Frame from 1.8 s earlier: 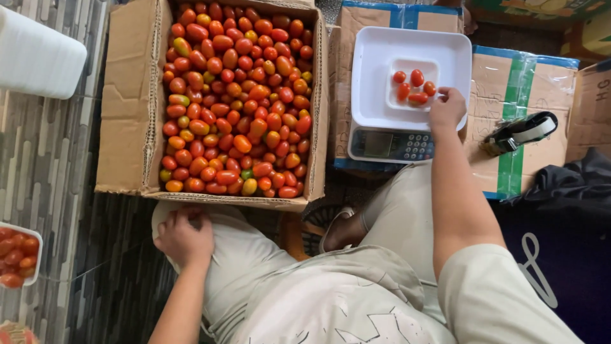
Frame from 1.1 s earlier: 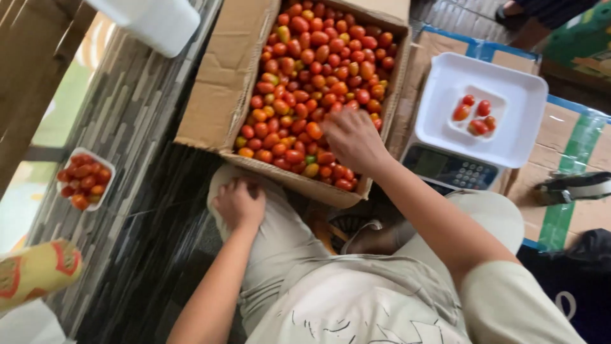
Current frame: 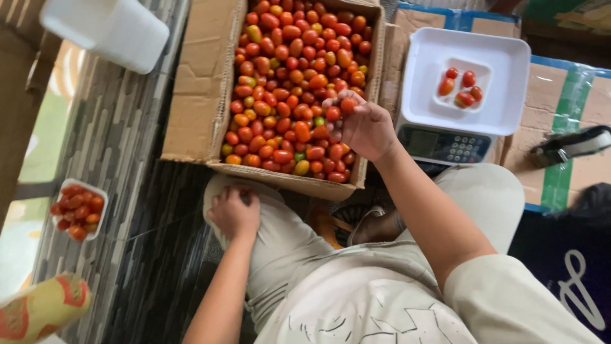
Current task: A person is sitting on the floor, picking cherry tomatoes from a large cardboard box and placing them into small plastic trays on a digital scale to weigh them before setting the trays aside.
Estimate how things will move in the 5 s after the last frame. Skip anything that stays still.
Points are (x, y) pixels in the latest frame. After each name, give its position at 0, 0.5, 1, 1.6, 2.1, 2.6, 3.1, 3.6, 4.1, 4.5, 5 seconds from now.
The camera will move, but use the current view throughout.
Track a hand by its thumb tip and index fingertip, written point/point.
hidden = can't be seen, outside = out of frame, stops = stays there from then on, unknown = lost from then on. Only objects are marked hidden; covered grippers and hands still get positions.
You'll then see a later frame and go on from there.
handful of cherry tomatoes: (341, 109) (468, 76) (486, 75) (473, 78) (473, 78) hidden hidden hidden hidden hidden hidden
red cherry tomato: hidden hidden hidden (340, 115) (421, 97) (463, 68) hidden hidden hidden hidden hidden
red cherry tomato: hidden hidden hidden hidden hidden hidden hidden (311, 85) (363, 75) (482, 91) hidden
right hand: (360, 110)/(342, 93) (453, 85)/(462, 71) (478, 73)/(488, 68) (347, 122)/(348, 120) (413, 101)/(423, 94) (466, 66)/(463, 59) (413, 84)/(409, 65) (310, 110)/(302, 103) (364, 78)/(369, 67) (482, 88)/(486, 88) (461, 84)/(458, 90)

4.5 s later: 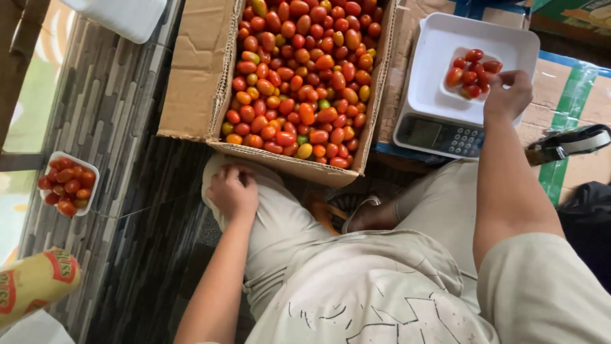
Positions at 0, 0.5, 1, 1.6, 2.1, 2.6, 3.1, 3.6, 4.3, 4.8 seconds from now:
red cherry tomato: hidden hidden (307, 91) (360, 77) (464, 79) (463, 87) stops
right hand: (493, 77)/(497, 77) (476, 69)/(472, 76) (304, 121)/(305, 105) (354, 88)/(364, 75) (465, 84)/(468, 75) (462, 100)/(467, 88) (351, 115)/(336, 101) (459, 53)/(470, 46) (520, 66)/(515, 53) (376, 105)/(378, 96)

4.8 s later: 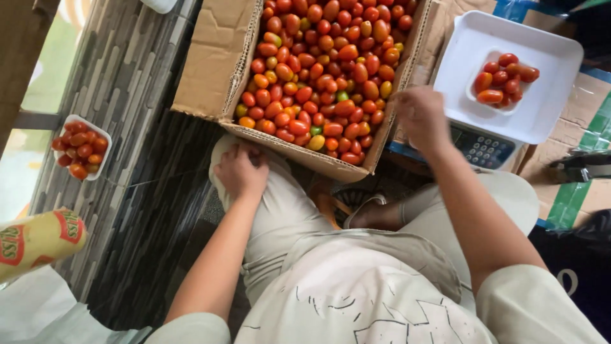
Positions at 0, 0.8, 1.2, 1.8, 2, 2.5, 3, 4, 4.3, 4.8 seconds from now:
orange-red cherry tomato: hidden (346, 69) (400, 63) (517, 70) (516, 68) (516, 68) (516, 68) (516, 68) (516, 68) hidden
red cherry tomato: hidden hidden hidden hidden hidden hidden (310, 97) (524, 79) stops
left hand: (262, 158)/(255, 156) (259, 158)/(255, 156) (258, 157)/(254, 156) (257, 158)/(253, 156) (258, 157)/(253, 157) (261, 156)/(253, 152) (262, 153)/(252, 152) (256, 153)/(253, 151) (257, 152)/(252, 150) (255, 148)/(251, 146)
right hand: (395, 105)/(398, 97) (346, 89)/(332, 74) (403, 72)/(403, 55) (494, 84)/(507, 78) (536, 90)/(527, 74) (414, 91)/(410, 83) (309, 110)/(315, 102) (524, 86)/(531, 81) (548, 90)/(554, 75) (377, 91)/(362, 85)

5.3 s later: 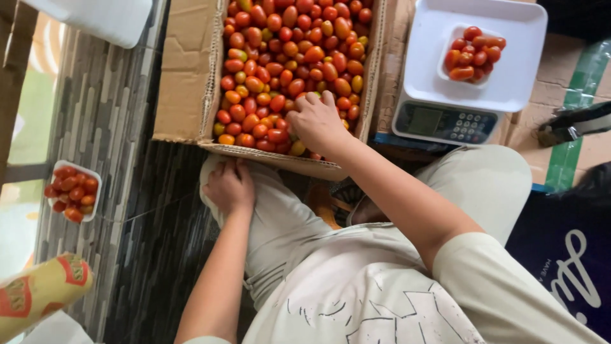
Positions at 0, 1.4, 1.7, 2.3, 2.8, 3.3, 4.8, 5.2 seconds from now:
right hand: (291, 129)/(296, 123) (484, 56)/(478, 44) (528, 59)/(524, 35) (502, 84)/(507, 73) (445, 58)/(436, 58) (323, 145)/(307, 121) (329, 123)/(321, 104) (234, 99)/(235, 90)

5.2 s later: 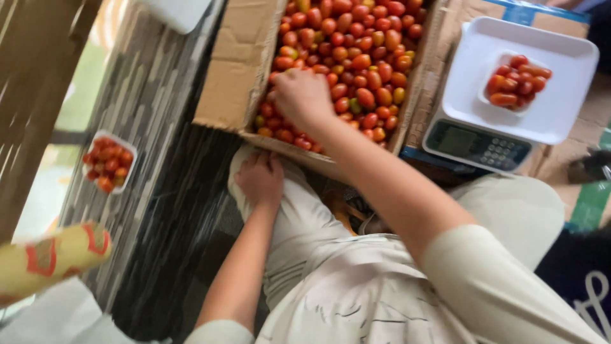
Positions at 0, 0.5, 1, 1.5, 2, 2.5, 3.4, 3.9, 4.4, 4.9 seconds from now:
small white plastic tray: (514, 83) (514, 83) (514, 83) (514, 83) (514, 83) (512, 88) (510, 92) (500, 88) (297, 75) (148, 108)
orange-red cherry tomato: (276, 79) (406, 64) (523, 110) (524, 109) (524, 109) (524, 109) hidden hidden hidden hidden
left hand: (272, 158)/(268, 158) (269, 158)/(265, 157) (267, 158)/(264, 155) (268, 159)/(264, 154) (268, 159)/(265, 154) (269, 160)/(264, 158) (268, 160)/(265, 157) (272, 161)/(269, 164) (274, 165)/(273, 166) (251, 168)/(256, 171)
right hand: (276, 95)/(279, 85) (421, 82)/(419, 73) (530, 105)/(532, 103) (550, 114)/(546, 105) (548, 111)/(542, 104) (535, 97)/(536, 93) (532, 100)/(533, 92) (527, 87)/(526, 73) (339, 49)/(332, 43) (174, 84)/(169, 82)

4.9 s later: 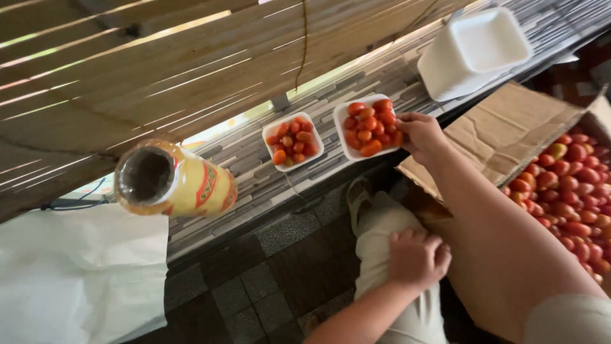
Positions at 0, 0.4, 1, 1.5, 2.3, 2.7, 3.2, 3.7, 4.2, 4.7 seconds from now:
small white plastic tray: (368, 127) (351, 119) stops
small white plastic tray: (489, 40) (489, 40) (489, 40) (489, 40) outside outside outside stops
handful of cherry tomatoes: hidden hidden hidden hidden hidden hidden hidden (486, 211) (509, 247) (594, 284)
left hand: (445, 247)/(438, 250) (447, 242)/(440, 248) (448, 241)/(442, 245) (453, 242)/(447, 243) (447, 243)/(438, 247) (418, 245)/(404, 228) (420, 231)/(396, 212) (427, 232)/(406, 212) (423, 230)/(402, 212) (419, 231)/(398, 213)
right hand: (398, 123)/(397, 119) (376, 112)/(376, 112) (372, 108)/(370, 108) (483, 77)/(494, 72) (535, 67)/(537, 73) outside outside (472, 232)/(481, 217) (496, 255)/(503, 240) outside/(601, 261)

